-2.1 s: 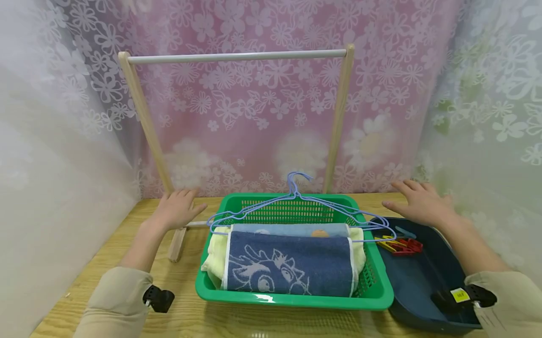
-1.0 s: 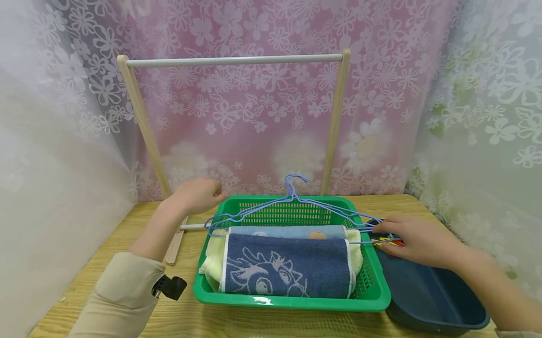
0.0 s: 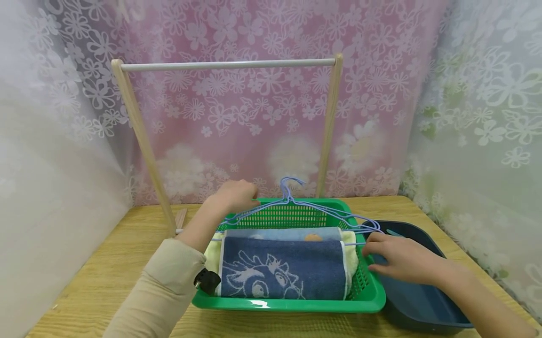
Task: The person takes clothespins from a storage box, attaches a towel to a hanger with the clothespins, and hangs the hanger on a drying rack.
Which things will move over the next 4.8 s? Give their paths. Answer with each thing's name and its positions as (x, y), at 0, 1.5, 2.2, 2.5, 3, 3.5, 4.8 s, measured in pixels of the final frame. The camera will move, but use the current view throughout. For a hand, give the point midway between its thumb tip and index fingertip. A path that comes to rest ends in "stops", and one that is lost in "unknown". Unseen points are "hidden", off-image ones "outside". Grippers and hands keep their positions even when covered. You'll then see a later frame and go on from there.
blue wire hanger: (289, 200) (292, 195) (294, 181) (295, 177) (296, 167) (291, 163) (294, 145)
dark blue dragon towel: (283, 269) (283, 269) (283, 267) (283, 266) (284, 261) (284, 261) (286, 255)
left hand: (261, 207) (248, 210) (250, 201) (243, 197) (242, 187) (237, 185) (231, 171)

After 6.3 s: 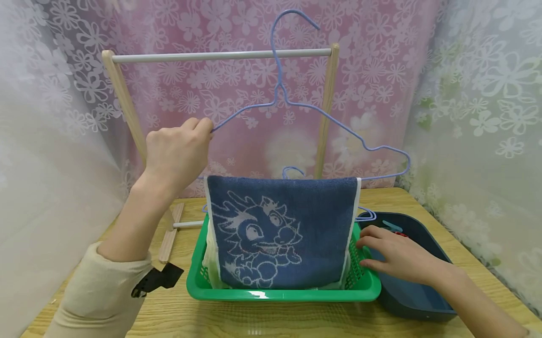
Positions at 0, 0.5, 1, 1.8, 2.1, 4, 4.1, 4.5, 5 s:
blue wire hanger: (280, 99) (282, 111) (285, 119) (282, 121) (284, 123) (287, 129) stops
left hand: (212, 137) (219, 145) (221, 149) (221, 153) (222, 154) (223, 160) stops
right hand: (363, 257) (365, 253) (367, 251) (380, 238) (389, 233) (398, 235) (397, 235) (397, 229) (396, 216)

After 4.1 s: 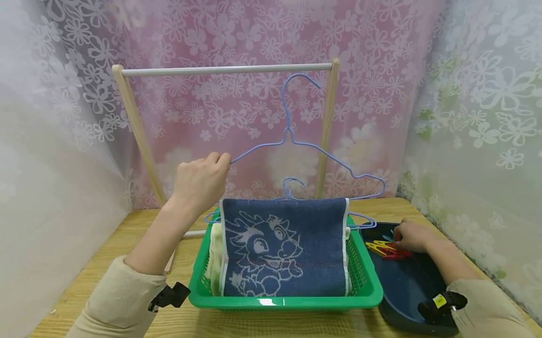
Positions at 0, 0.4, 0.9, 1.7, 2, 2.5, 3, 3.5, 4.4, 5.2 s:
red clothespin: hidden hidden hidden (398, 217) (397, 215) (398, 207) (369, 205) (318, 199) (259, 193) (245, 200)
right hand: (400, 244) (400, 238) (398, 225) (398, 218) (396, 217) (396, 203) (372, 208) (321, 207) (260, 195) (248, 197)

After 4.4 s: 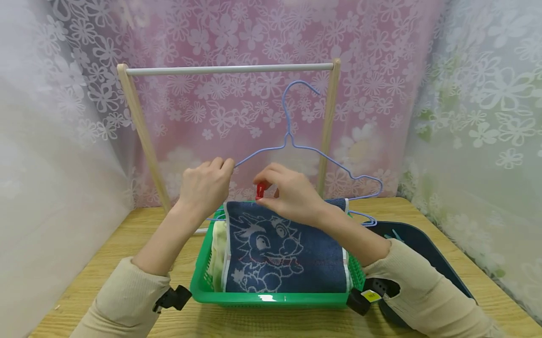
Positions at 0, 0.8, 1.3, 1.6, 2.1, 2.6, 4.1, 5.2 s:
red clothespin: (261, 191) (247, 198) (242, 198) (239, 198) (237, 202) (236, 203) (238, 200) (239, 199)
right hand: (262, 193) (250, 195) (246, 196) (244, 196) (242, 197) (241, 198) (273, 197) (367, 208)

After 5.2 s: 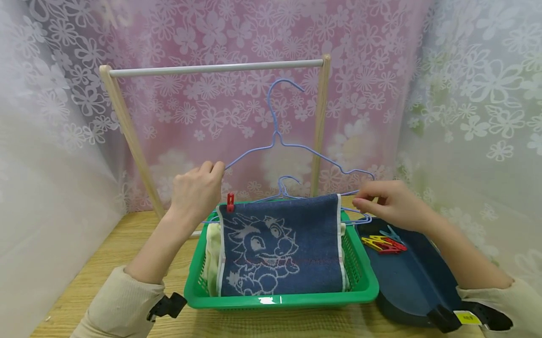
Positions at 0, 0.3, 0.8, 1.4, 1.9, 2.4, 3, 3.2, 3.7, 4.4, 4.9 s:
light blue clothespin: (391, 235) (391, 235) (391, 235) (389, 233) hidden hidden hidden hidden hidden (393, 204) (391, 189)
right hand: (360, 207) (370, 217) (381, 216) (382, 221) (387, 232) (391, 232) (388, 227) (389, 225) (392, 213) (395, 200) (396, 192)

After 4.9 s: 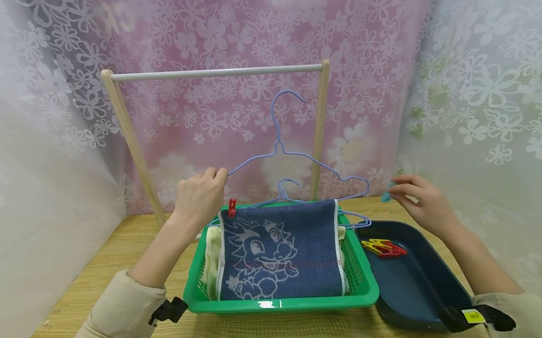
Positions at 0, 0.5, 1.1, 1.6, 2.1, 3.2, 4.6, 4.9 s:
blue wire hanger: (279, 150) (279, 151) (280, 150) (282, 151) (283, 148) (275, 146) (260, 131) (247, 127)
dark blue dragon towel: (281, 251) (281, 251) (281, 251) (281, 251) (280, 250) (280, 250) (271, 247) (264, 243)
red clothespin: (232, 207) (232, 207) (231, 207) (232, 205) (230, 201) (227, 204) (212, 199) (202, 198)
light blue clothespin: (389, 192) (368, 191) (342, 195) (335, 200) (332, 200) (331, 195) (322, 185) (314, 180)
left hand: (227, 181) (226, 181) (226, 180) (226, 180) (225, 174) (221, 176) (201, 168) (190, 165)
right hand: (395, 195) (382, 195) (355, 199) (345, 204) (341, 203) (344, 196) (363, 191) (351, 183)

